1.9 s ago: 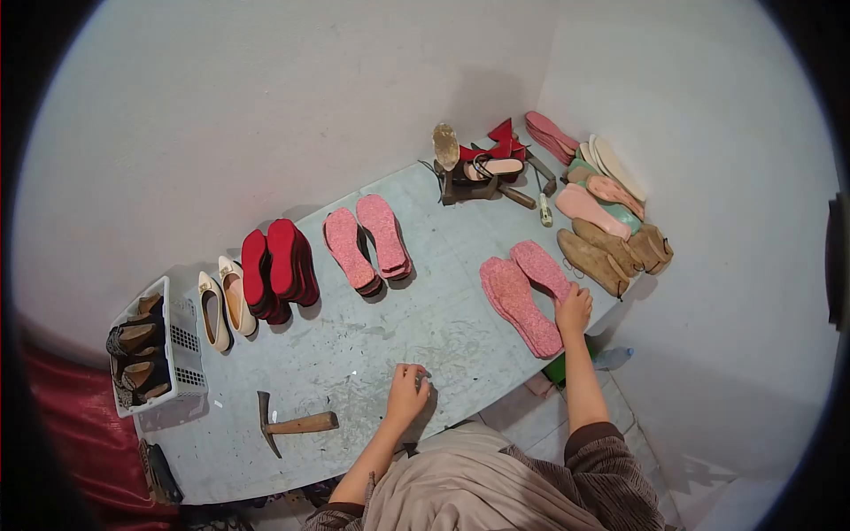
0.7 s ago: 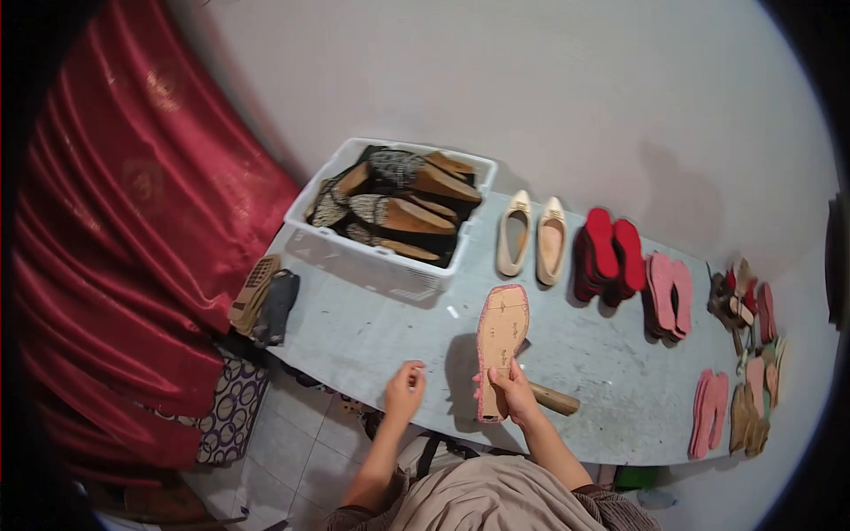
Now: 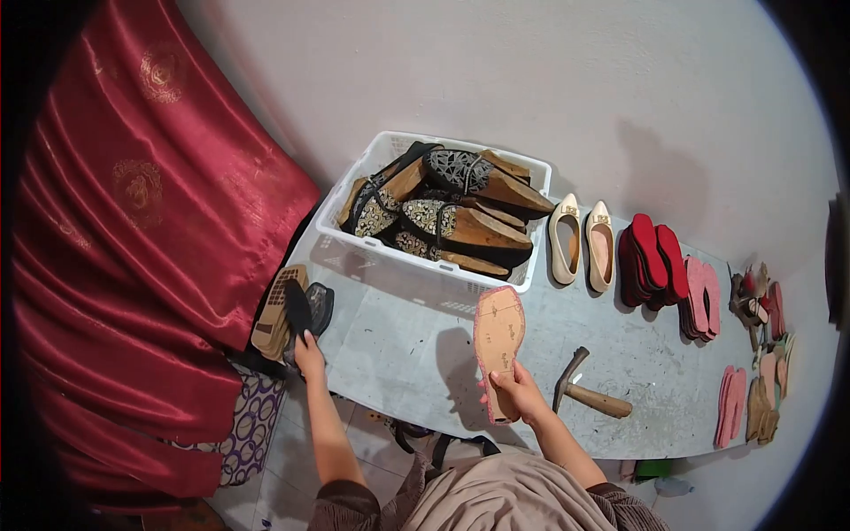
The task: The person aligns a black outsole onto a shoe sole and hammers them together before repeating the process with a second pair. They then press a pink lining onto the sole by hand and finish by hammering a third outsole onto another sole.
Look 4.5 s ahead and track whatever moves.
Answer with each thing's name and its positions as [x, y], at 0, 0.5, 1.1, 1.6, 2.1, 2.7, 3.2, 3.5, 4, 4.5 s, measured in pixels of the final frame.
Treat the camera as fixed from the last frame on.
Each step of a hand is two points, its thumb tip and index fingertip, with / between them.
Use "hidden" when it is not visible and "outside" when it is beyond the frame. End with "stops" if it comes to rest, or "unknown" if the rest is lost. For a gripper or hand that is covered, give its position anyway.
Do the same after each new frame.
pink shoe sole with tan underside: [498, 350] [509, 341] [561, 359] [606, 386] [663, 383] [679, 380] [660, 369] [631, 373] [581, 390] [622, 393]
black outsole: [299, 313] [451, 326] [559, 357] [606, 381] [663, 380] [679, 379] [660, 369] [631, 373] [582, 390] [622, 393]
hammer with wooden handle: [583, 394] [583, 394] [583, 394] [583, 394] [583, 394] [583, 394] [583, 394] [582, 394] [580, 392] [661, 400]
left hand: [314, 334]/[304, 326] [445, 353]/[439, 334] [548, 392]/[531, 352] [632, 336]/[636, 313] [687, 339]/[691, 323] [693, 360]/[679, 331] [663, 344]/[656, 336] [630, 357]/[624, 351] [571, 381]/[556, 370] [618, 383]/[605, 369]
right hand: [493, 374]/[489, 368] [525, 353]/[489, 356] [571, 377]/[544, 365] [613, 393]/[574, 394] [667, 388]/[636, 389] [685, 384]/[658, 393] [660, 403]/[652, 390] [632, 407]/[622, 393] [591, 407]/[601, 394] [655, 416]/[656, 400]

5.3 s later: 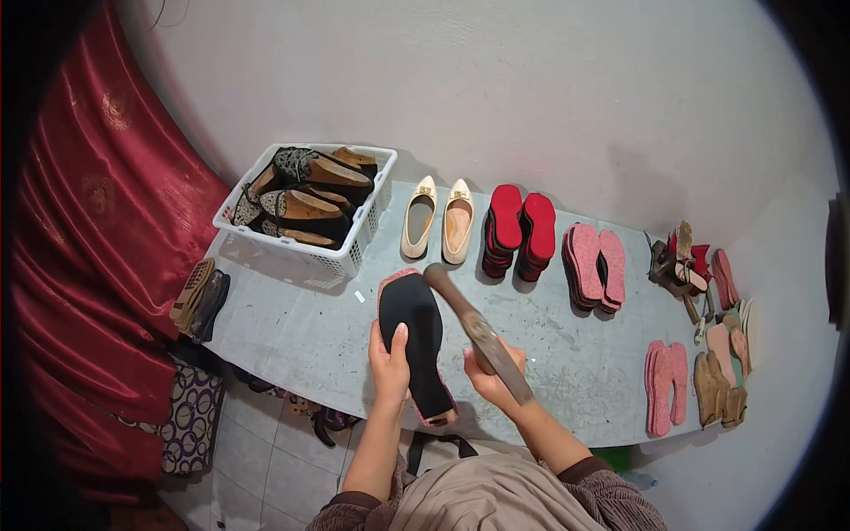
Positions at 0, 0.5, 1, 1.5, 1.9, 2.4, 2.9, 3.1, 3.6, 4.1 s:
pink shoe sole with tan underside: [417, 345] [426, 346] [426, 346] [431, 345] [428, 343] [433, 344] [419, 346] [417, 342] [392, 328] [349, 316]
black outsole: [417, 345] [426, 346] [426, 346] [431, 345] [428, 343] [433, 344] [419, 346] [417, 342] [392, 328] [349, 316]
hammer with wooden handle: [483, 348] [470, 348] [489, 338] [466, 345] [490, 350] [473, 365] [474, 362] [466, 352] [465, 371] [431, 377]
left hand: [399, 323]/[396, 312] [415, 326]/[412, 316] [416, 326]/[414, 316] [421, 324]/[420, 313] [418, 321]/[417, 312] [423, 320]/[419, 311] [406, 320]/[402, 310] [405, 320]/[401, 308] [378, 305]/[375, 291] [332, 292]/[333, 280]
right hand: [463, 358]/[473, 344] [466, 364]/[466, 353] [477, 357]/[480, 344] [469, 363]/[469, 355] [478, 359]/[480, 342] [471, 379]/[468, 362] [475, 385]/[478, 370] [471, 382]/[476, 366] [447, 388]/[453, 375] [412, 396]/[417, 386]

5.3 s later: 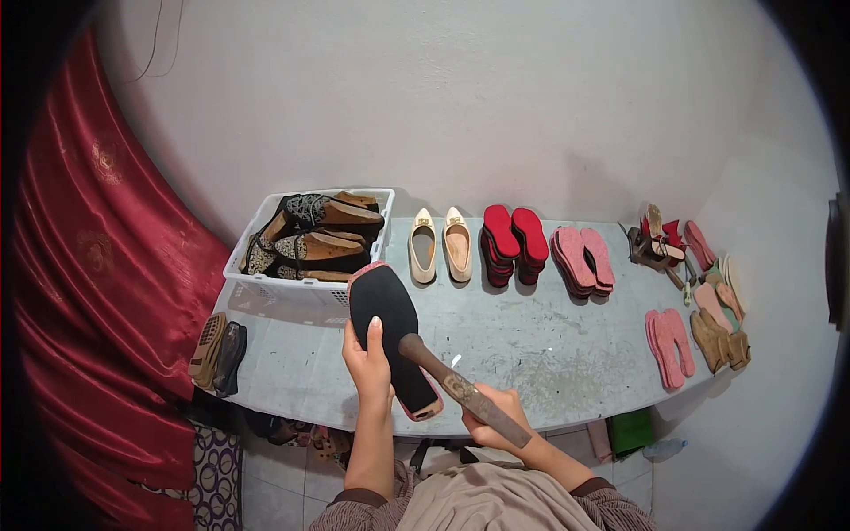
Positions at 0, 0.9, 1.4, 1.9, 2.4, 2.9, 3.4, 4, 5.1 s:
pink shoe sole with tan underside: [393, 340] [402, 336] [377, 312] [352, 306] [358, 299] [377, 307] [370, 306] [370, 303] [420, 315]
black outsole: [393, 339] [400, 332] [377, 309] [352, 304] [358, 296] [377, 303] [370, 304] [370, 300] [421, 314]
hammer with wooden handle: [465, 394] [445, 362] [435, 363] [443, 367] [427, 371] [427, 354] [434, 376] [447, 368] [449, 337]
left hand: [375, 317]/[373, 309] [385, 326]/[394, 321] [365, 305]/[373, 301] [341, 299]/[349, 298] [347, 298]/[355, 296] [367, 303]/[378, 303] [361, 299]/[371, 300] [359, 298]/[371, 299] [419, 321]/[419, 316]
right hand: [465, 413]/[466, 405] [453, 387]/[455, 372] [450, 387]/[450, 380] [452, 391]/[450, 381] [444, 389]/[446, 380] [439, 379]/[433, 364] [450, 393]/[449, 383] [463, 391]/[454, 378] [444, 360]/[451, 347]

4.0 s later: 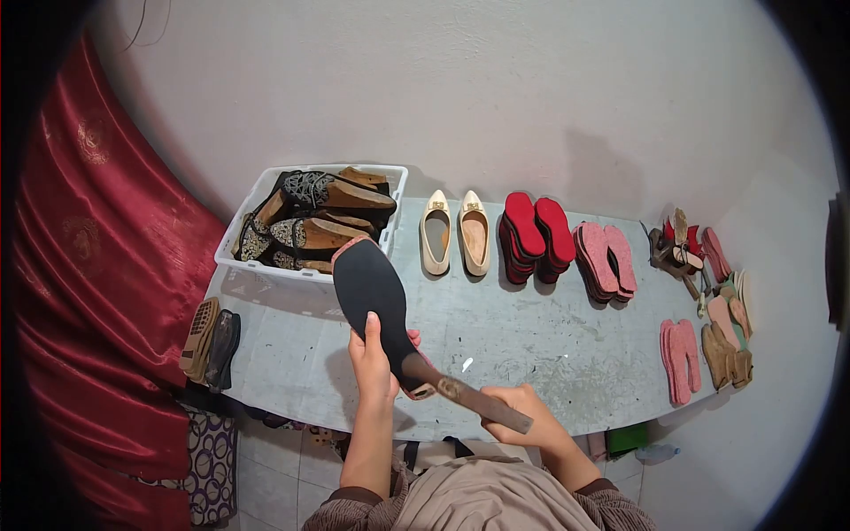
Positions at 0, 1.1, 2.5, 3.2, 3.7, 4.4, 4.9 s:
pink shoe sole with tan underside: [381, 316] [441, 335] [432, 336] [431, 338] [425, 335] [407, 324] [394, 319]
black outsole: [381, 313] [443, 334] [433, 333] [431, 335] [426, 331] [408, 322] [395, 316]
hammer with wooden handle: [469, 396] [475, 364] [489, 353] [487, 356] [479, 348] [490, 381] [464, 394]
left hand: [369, 312]/[382, 310] [441, 342]/[440, 335] [430, 335]/[429, 332] [429, 333]/[427, 325] [426, 333]/[424, 327] [408, 327]/[406, 319] [392, 320]/[390, 311]
right hand: [486, 423]/[476, 407] [468, 391]/[477, 375] [480, 379]/[486, 364] [488, 378]/[490, 367] [483, 372]/[487, 362] [478, 395]/[486, 385] [464, 413]/[471, 400]

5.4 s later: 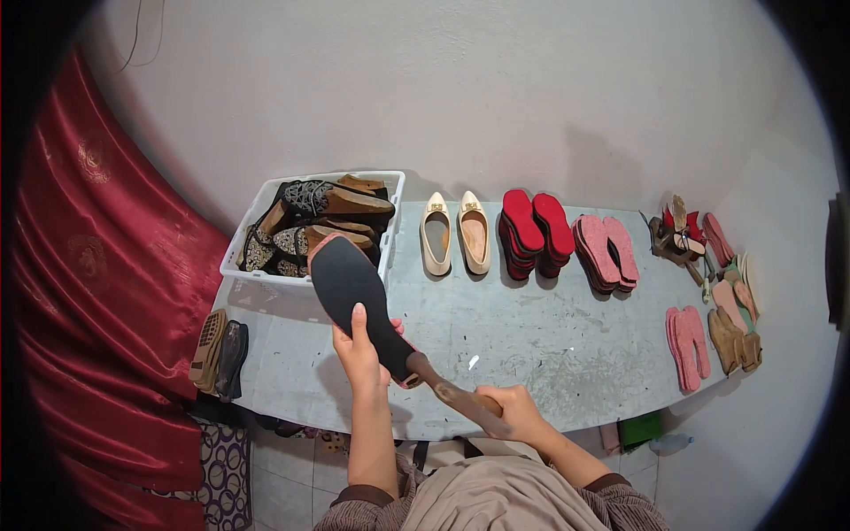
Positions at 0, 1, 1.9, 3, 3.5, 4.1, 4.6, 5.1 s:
pink shoe sole with tan underside: [363, 309] [388, 314] [425, 321] [440, 338] [439, 335] [434, 328] [445, 334] [434, 331]
black outsole: [364, 307] [388, 311] [425, 320] [440, 336] [439, 333] [435, 326] [445, 333] [437, 328]
hammer with wooden handle: [462, 400] [453, 390] [462, 375] [492, 356] [492, 342] [485, 377] [505, 338] [473, 370]
left hand: [356, 303]/[356, 301] [384, 316]/[383, 312] [438, 330]/[422, 318] [452, 344]/[441, 328] [450, 338]/[440, 328] [441, 341]/[429, 324] [454, 342]/[440, 326] [436, 338]/[423, 322]
right hand: [473, 419]/[475, 405] [464, 408]/[467, 394] [474, 402]/[471, 386] [484, 365]/[481, 358] [490, 361]/[488, 347] [490, 399]/[492, 392] [490, 356]/[493, 341] [479, 387]/[487, 372]

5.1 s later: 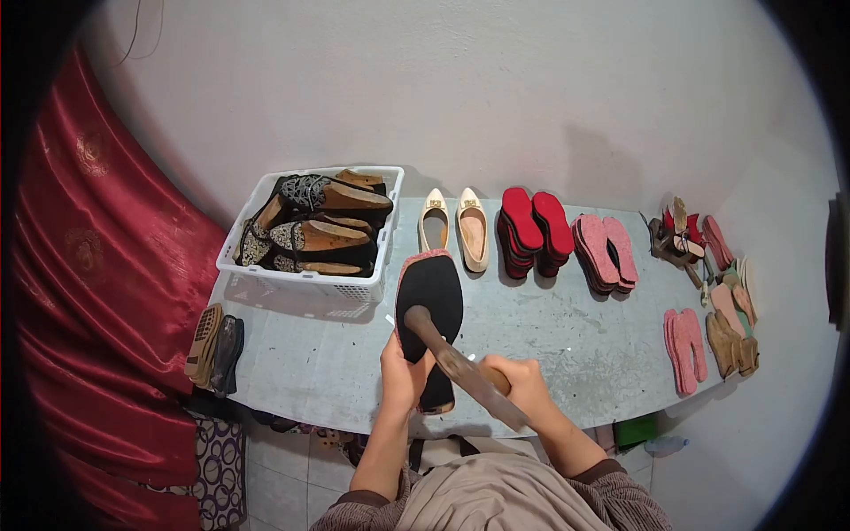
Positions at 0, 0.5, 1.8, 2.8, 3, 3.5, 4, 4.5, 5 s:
pink shoe sole with tan underside: [430, 329] [424, 330] [424, 331] [408, 324] [388, 314] [359, 310] [347, 310] [370, 312] [399, 322]
black outsole: [433, 327] [426, 327] [424, 329] [408, 323] [388, 313] [359, 306] [347, 309] [370, 311] [399, 319]
hammer with wooden handle: [469, 370] [464, 384] [479, 350] [474, 365] [473, 371] [459, 397] [449, 397] [444, 390] [461, 387]
left hand: [433, 336]/[420, 320] [436, 336]/[423, 321] [436, 336]/[422, 319] [413, 326]/[399, 315] [392, 318]/[379, 306] [358, 307]/[353, 301] [349, 313]/[338, 308] [372, 315]/[363, 311] [404, 326]/[394, 323]
right hand: [475, 387]/[483, 373] [476, 403]/[479, 388] [489, 373]/[491, 362] [472, 381]/[479, 367] [473, 392]/[477, 378] [470, 413]/[472, 398] [466, 412]/[465, 399] [455, 413]/[461, 395] [469, 414]/[466, 395]

